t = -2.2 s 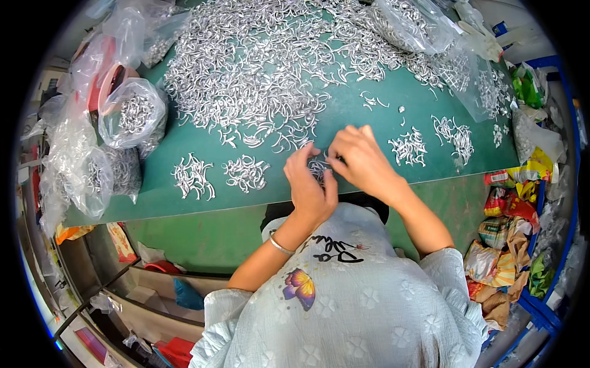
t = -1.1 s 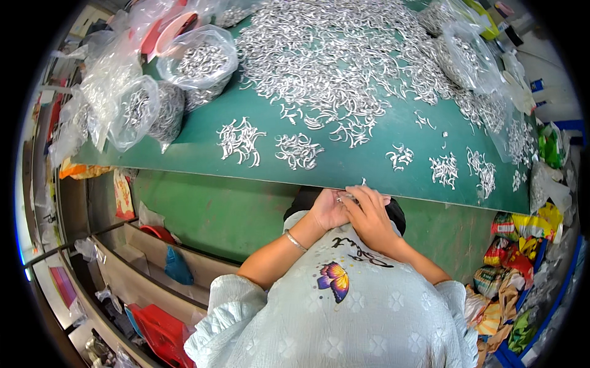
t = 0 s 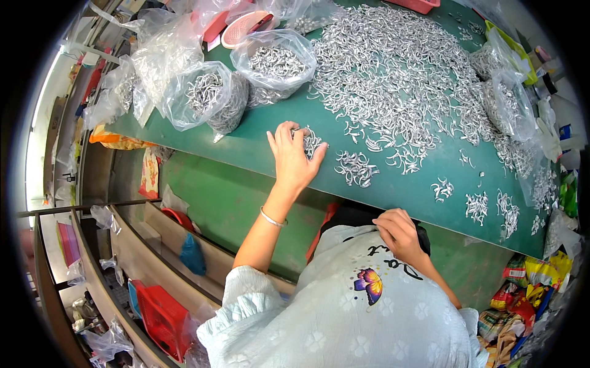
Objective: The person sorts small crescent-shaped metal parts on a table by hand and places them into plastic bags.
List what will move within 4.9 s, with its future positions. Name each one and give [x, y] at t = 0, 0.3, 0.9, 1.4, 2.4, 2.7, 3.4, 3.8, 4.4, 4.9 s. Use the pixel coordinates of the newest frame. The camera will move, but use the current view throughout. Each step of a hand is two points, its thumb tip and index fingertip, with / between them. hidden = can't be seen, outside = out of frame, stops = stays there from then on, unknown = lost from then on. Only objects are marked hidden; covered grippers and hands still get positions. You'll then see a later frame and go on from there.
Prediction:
small pile of long curved metal parts: [309, 143] [306, 136] [277, 127] stops
left hand: [321, 146]/[309, 130] [315, 142]/[310, 127] [323, 139]/[330, 127] [416, 191]/[424, 181] [423, 205]/[438, 183] [415, 199]/[427, 177] [418, 200]/[429, 184] [416, 200]/[428, 179] [427, 210]/[438, 199] [388, 212]/[403, 199]
right hand: [379, 226]/[377, 220] [394, 221]/[393, 215] [467, 167]/[470, 164] [466, 185]/[468, 184] [456, 174]/[464, 165] [463, 178]/[465, 173] [457, 182]/[461, 176] [453, 165]/[459, 160] [449, 157]/[449, 152] [390, 179]/[384, 164]

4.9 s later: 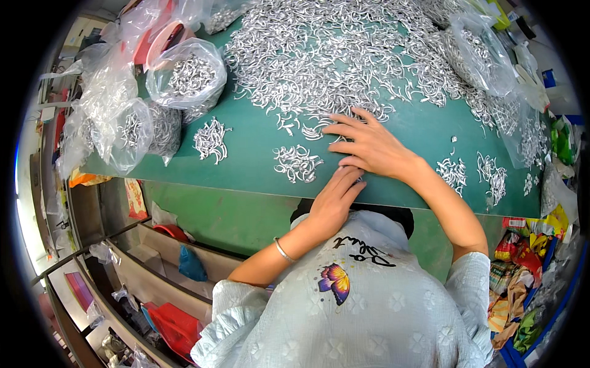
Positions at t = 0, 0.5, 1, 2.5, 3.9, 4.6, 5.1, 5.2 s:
small pile of curved metal parts: [298, 163] [286, 155] [277, 155] [267, 158] stops
small cluster of short metal parts: hidden hidden hidden [352, 149] [336, 140] stops
left hand: [350, 197]/[362, 182] [332, 170]/[328, 156] [300, 156]/[296, 150] [349, 155]/[357, 136] [356, 183]/[356, 173] [361, 191]/[363, 182] stops
right hand: [343, 162]/[332, 149] [334, 140]/[325, 125] [293, 143]/[277, 126] [385, 151]/[390, 127] [369, 167]/[367, 161] [360, 136]/[360, 129] [373, 175]/[375, 164] [368, 187]/[369, 174]

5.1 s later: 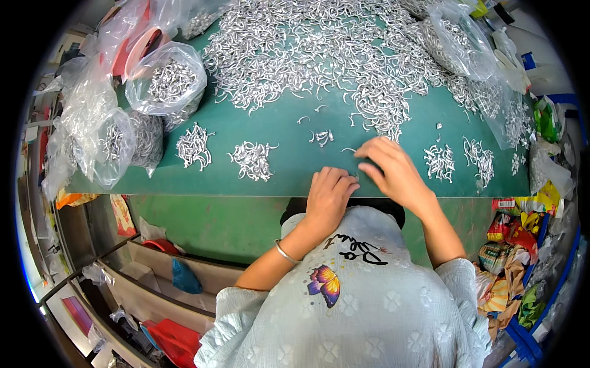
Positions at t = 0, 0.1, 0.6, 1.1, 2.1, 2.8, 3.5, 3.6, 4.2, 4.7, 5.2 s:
left hand: [354, 186]/[353, 179] [353, 184]/[352, 177] [343, 165]/[346, 151] [341, 157]/[342, 151] [350, 178]/[352, 171] [349, 181]/[350, 174] [345, 182]/[344, 175] [343, 181]/[342, 171] [348, 190]/[354, 179] [352, 194]/[358, 185] [352, 195]/[358, 189]
right hand: [362, 168]/[363, 157] [358, 181]/[357, 168] [420, 153]/[427, 149] [377, 167]/[382, 166] [383, 146]/[381, 134] [368, 148]/[371, 143] [381, 151]/[384, 146] [379, 155]/[381, 150] [370, 162]/[373, 157] [367, 164]/[373, 156] [365, 167]/[369, 162]

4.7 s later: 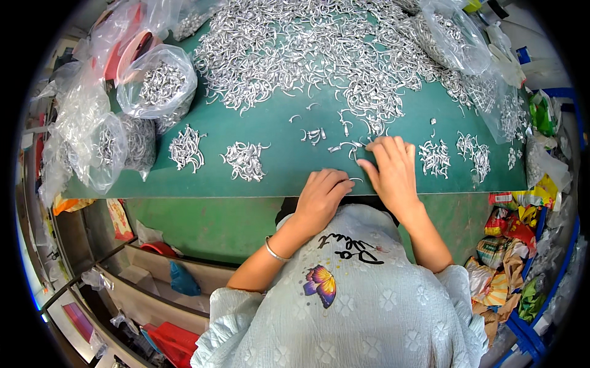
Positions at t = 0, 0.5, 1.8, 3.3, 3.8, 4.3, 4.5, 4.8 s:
few long curved metal parts: hidden hidden hidden [357, 169] [339, 179] [304, 180] [288, 178] [283, 163]
left hand: [346, 192]/[352, 182] [346, 193]/[351, 186] [349, 191]/[357, 176] [349, 173]/[348, 164] [306, 179]/[306, 159] [286, 174]/[277, 156] [273, 158]/[270, 147] [261, 151]/[261, 142]
right hand: [361, 162]/[366, 154] [358, 165]/[363, 160] [375, 149]/[378, 142] [361, 169]/[362, 158] [341, 188]/[346, 155] [311, 179]/[312, 163] [300, 177]/[301, 159] [339, 166]/[339, 149]

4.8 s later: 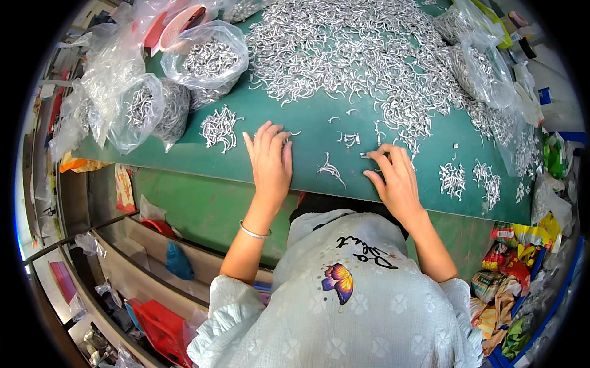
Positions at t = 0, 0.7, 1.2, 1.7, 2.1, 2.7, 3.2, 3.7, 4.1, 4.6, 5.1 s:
few small curved metal parts: hidden [364, 136] [364, 136] [364, 136] [374, 153] [374, 154] [388, 152] stops
left hand: [294, 145]/[295, 137] [345, 173]/[342, 160] [336, 144]/[337, 119] [360, 165]/[369, 136] [367, 170]/[377, 136] [357, 167]/[359, 156] [358, 158]/[357, 153] [383, 3]/[379, 6] [388, 102]/[389, 88] [362, 181]/[368, 168] [371, 179]/[378, 166]
right hand: [365, 173]/[369, 157] [373, 154]/[375, 138] [372, 147]/[376, 123] [396, 147]/[399, 134] [393, 154]/[393, 141] [383, 163]/[385, 154] [391, 164]/[393, 158] [387, 164]/[389, 159] [411, 144]/[421, 125] [409, 150]/[411, 139] [389, 132]/[394, 123]

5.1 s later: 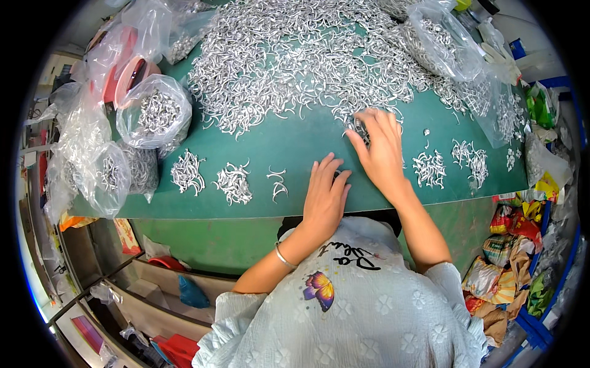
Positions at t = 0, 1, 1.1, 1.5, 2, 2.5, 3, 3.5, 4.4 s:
few small curved metal parts: [334, 175] [334, 175] [334, 175] [330, 175] [326, 176] [325, 181] stops
left hand: [343, 187]/[347, 173] [320, 165]/[320, 152] [324, 168]/[325, 155] [326, 179]/[334, 162] [328, 177]/[329, 159] [347, 139]/[345, 122] [337, 140]/[336, 135] [341, 146]/[349, 118] [295, 71]/[295, 61]
right hand: [351, 135]/[354, 125] [359, 150]/[361, 141] [362, 147]/[364, 137] [365, 142]/[362, 133] [382, 155]/[374, 145] [438, 143]/[440, 134] [384, 125]/[388, 120] [377, 152]/[382, 133] [354, 119]/[351, 96]

